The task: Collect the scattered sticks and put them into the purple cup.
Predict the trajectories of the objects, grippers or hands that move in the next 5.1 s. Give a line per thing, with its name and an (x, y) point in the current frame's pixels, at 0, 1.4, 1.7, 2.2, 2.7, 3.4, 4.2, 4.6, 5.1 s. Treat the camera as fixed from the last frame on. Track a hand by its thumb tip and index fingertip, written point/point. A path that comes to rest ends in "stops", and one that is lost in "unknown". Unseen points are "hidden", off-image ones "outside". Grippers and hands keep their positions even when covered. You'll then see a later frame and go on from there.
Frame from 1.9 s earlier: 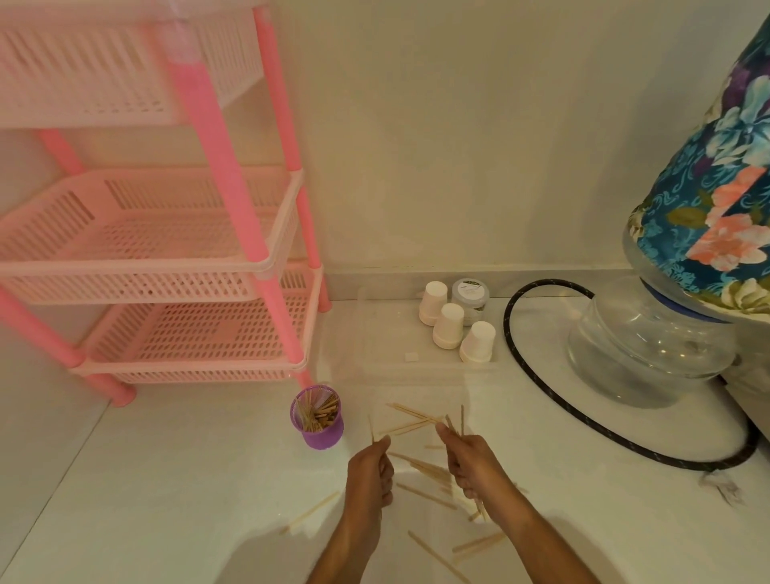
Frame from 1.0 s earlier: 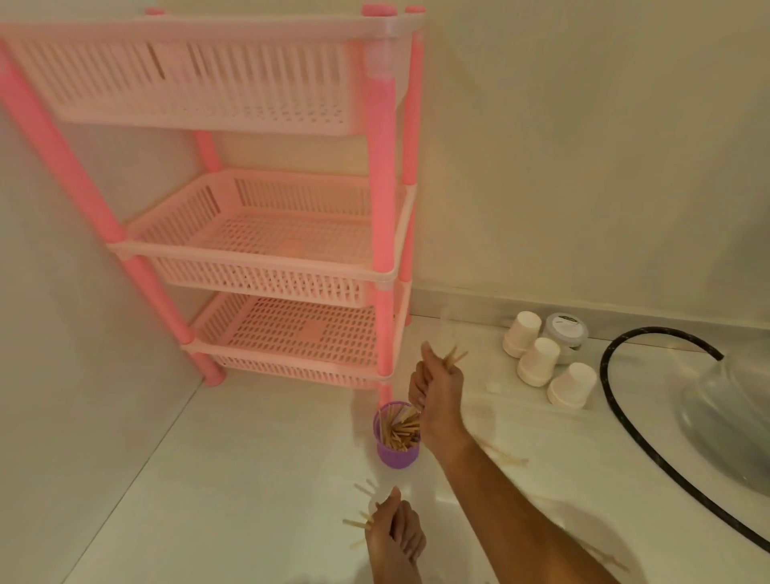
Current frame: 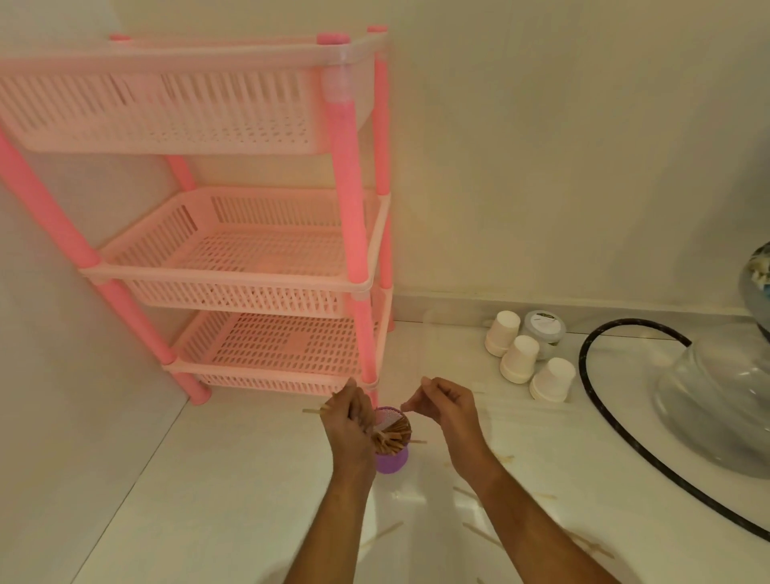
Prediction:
bunch of wooden sticks: hidden hidden hidden hidden (482, 502) (501, 512) (494, 511) (496, 506) (488, 476)
left hand: (356, 384)/(352, 415) (423, 559)/(385, 528) outside/(453, 530) outside/(442, 535) (467, 527)/(454, 482) (476, 502)/(476, 493) (464, 515)/(468, 514) (465, 513)/(472, 506) (470, 490)/(477, 490)
right hand: (424, 382)/(414, 403) (522, 554)/(558, 527) (504, 554)/(520, 512) (486, 518)/(491, 469) (524, 568)/(547, 523) (534, 564)/(549, 520) (554, 547)/(537, 522) (554, 537)/(532, 518) (539, 497)/(562, 524)

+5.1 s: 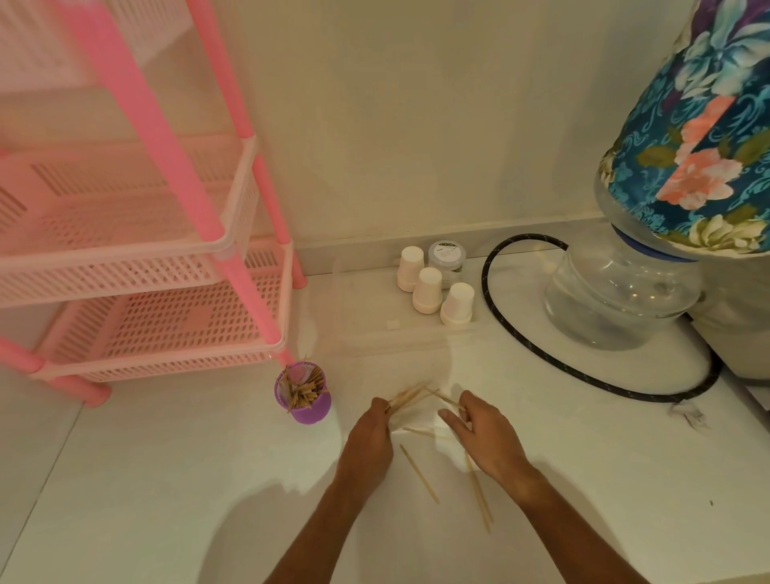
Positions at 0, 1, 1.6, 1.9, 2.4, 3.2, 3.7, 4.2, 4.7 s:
bunch of wooden sticks: (401, 402) (388, 430) (370, 432) (358, 441) (328, 444) (275, 439) (263, 376) (255, 356) (268, 343)
small bunch of wooden sticks: (450, 402) (449, 425) (446, 421) (449, 390) (341, 324) hidden hidden hidden hidden
left hand: (385, 418)/(392, 417) (395, 437)/(379, 429) (365, 442)/(367, 451) (356, 448)/(361, 456) (332, 451)/(336, 466) (280, 431)/(289, 438) (263, 372)/(286, 361) (261, 341)/(281, 357) (265, 322)/(272, 354)
right hand: (444, 409)/(465, 426) (439, 433)/(451, 455) (454, 431)/(451, 445) (436, 403)/(457, 417) (318, 306)/(335, 342) (315, 331)/(316, 358) (303, 363)/(304, 344) (294, 375)/(295, 374) (413, 393)/(405, 396)

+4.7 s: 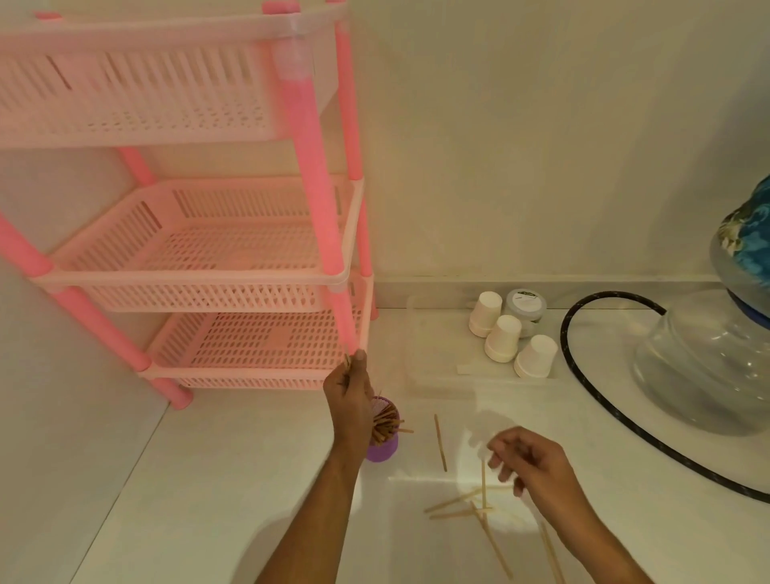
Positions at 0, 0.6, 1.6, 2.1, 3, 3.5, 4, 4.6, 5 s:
thin wooden stick: hidden hidden hidden hidden (478, 518) (477, 516) (457, 513) (403, 412) (374, 386)
thin wooden stick: hidden hidden (506, 490) (506, 490) (506, 490) (506, 490) (508, 490) (474, 487) (473, 490)
left hand: (358, 355)/(360, 387) (388, 377)/(379, 395) (469, 519)/(461, 502) (464, 517)/(462, 511) (456, 509)/(459, 509) (457, 519)/(463, 515) (436, 519)/(444, 528) (402, 432)/(400, 425) (371, 390)/(374, 379)
right hand: (497, 449)/(492, 452) (512, 505)/(523, 497) (514, 572)/(526, 544) (538, 572)/(527, 547) (542, 565)/(516, 533) (534, 530)/(507, 500) (536, 504)/(525, 510) (500, 490)/(491, 488) (492, 497)/(492, 504)

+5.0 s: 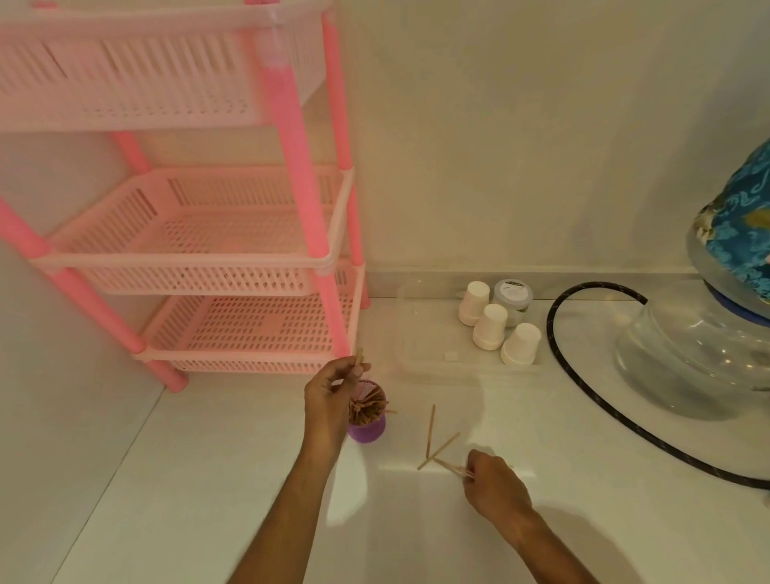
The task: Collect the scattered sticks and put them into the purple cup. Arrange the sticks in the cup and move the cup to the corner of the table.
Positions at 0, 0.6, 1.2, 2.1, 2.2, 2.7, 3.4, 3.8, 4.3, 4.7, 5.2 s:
purple plastic cup: (366, 412) (366, 412) (366, 412) (366, 412) (366, 412) (366, 412) (366, 412) (366, 412) (366, 412) (372, 415) (409, 447)
thin wooden stick: (455, 468) (456, 464) (463, 435) (367, 394) (366, 397) hidden hidden hidden hidden hidden hidden
thin wooden stick: (431, 431) (431, 431) (431, 431) hidden hidden hidden (414, 414) (365, 368) hidden hidden hidden
pair of wooden sticks: (498, 519) (498, 519) (498, 519) (498, 519) (498, 519) (498, 519) (498, 519) (498, 519) (498, 519) (488, 502) (478, 500)
left hand: (357, 371)/(360, 360) (367, 401)/(367, 375) (412, 467)/(417, 453) (426, 497)/(419, 486) (427, 498)/(418, 481) (413, 496)/(410, 480) (404, 436)/(405, 437) (345, 429)/(337, 419) (377, 451)/(332, 397) (399, 447)/(356, 390) (433, 480)/(392, 417)
right hand: (473, 476)/(472, 482) (472, 463)/(470, 468) (470, 449)/(471, 447) (362, 397)/(363, 391) (368, 401)/(366, 393) (443, 406)/(440, 404) (408, 424)/(407, 427) (361, 375)/(363, 373) (455, 435)/(453, 413) (493, 515)/(492, 481) (529, 557)/(519, 522)

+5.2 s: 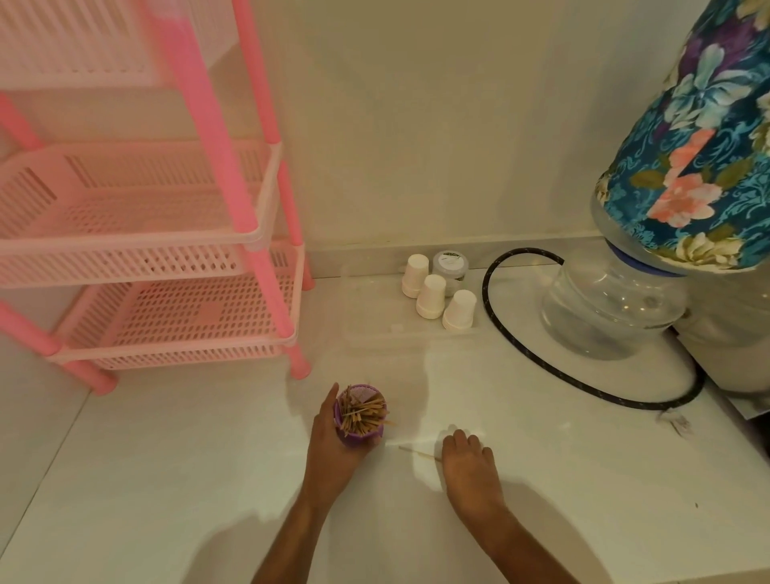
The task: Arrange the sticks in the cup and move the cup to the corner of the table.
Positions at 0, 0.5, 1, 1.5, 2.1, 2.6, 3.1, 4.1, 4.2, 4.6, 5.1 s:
purple plastic cup: (359, 415) (363, 420) (363, 420) (363, 420) (363, 420) (363, 420) (363, 417) (383, 411) (381, 413) (385, 412) (393, 417)
pair of wooden sticks: (427, 455) (430, 457) (440, 457) (449, 462) (436, 451) (373, 404) hidden hidden hidden hidden hidden
left hand: (383, 442)/(341, 390) (367, 458)/(317, 409) (415, 490)/(409, 453) (420, 458)/(424, 455) (417, 451)/(413, 457) (371, 459)/(327, 415) (389, 435)/(364, 399) (417, 429)/(371, 385) (418, 428)/(373, 386) (418, 433)/(374, 387) (424, 441)/(381, 391)
right hand: (473, 497)/(463, 467) (475, 483)/(462, 462) (465, 486)/(459, 475) (487, 502)/(475, 480) (448, 450)/(444, 447) (375, 394)/(371, 396) (366, 404)/(368, 375) (390, 398)/(387, 366) (382, 413)/(376, 376) (410, 409)/(400, 399) (435, 400)/(420, 396)

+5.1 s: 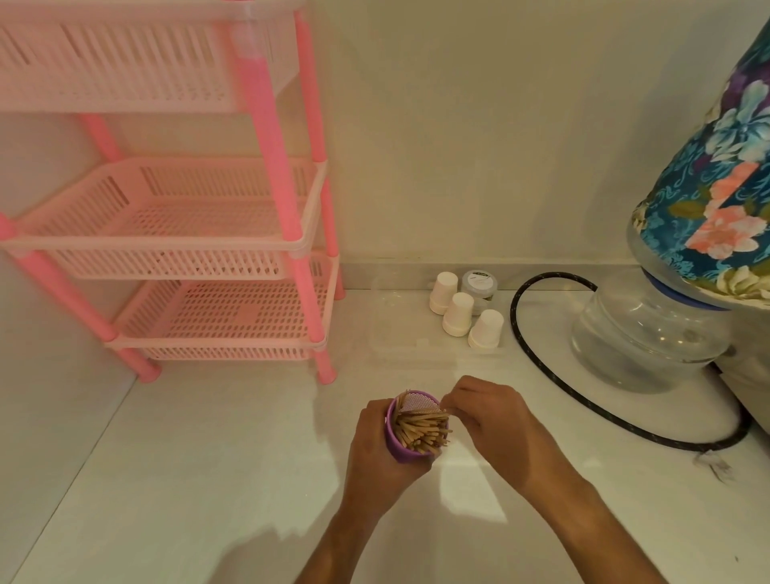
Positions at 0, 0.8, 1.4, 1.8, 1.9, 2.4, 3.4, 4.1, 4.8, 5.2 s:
purple plastic cup: (415, 426) (417, 430) (422, 429) (421, 427) (421, 423) (417, 414) (459, 381) (468, 395) (459, 417) (458, 415)
left hand: (444, 453)/(405, 400) (440, 455)/(408, 399) (443, 456)/(413, 398) (440, 456)/(411, 393) (440, 454)/(411, 392) (444, 438)/(410, 379) (399, 416)/(378, 373) (432, 466)/(397, 424) (411, 453)/(397, 414) (408, 451)/(396, 413)
right hand: (457, 414)/(443, 408) (448, 413)/(437, 397) (453, 416)/(445, 414) (443, 431)/(440, 424) (441, 419)/(435, 407) (418, 418)/(417, 368) (434, 408)/(466, 348) (435, 421)/(470, 375) (428, 440)/(462, 398) (430, 432)/(463, 392)

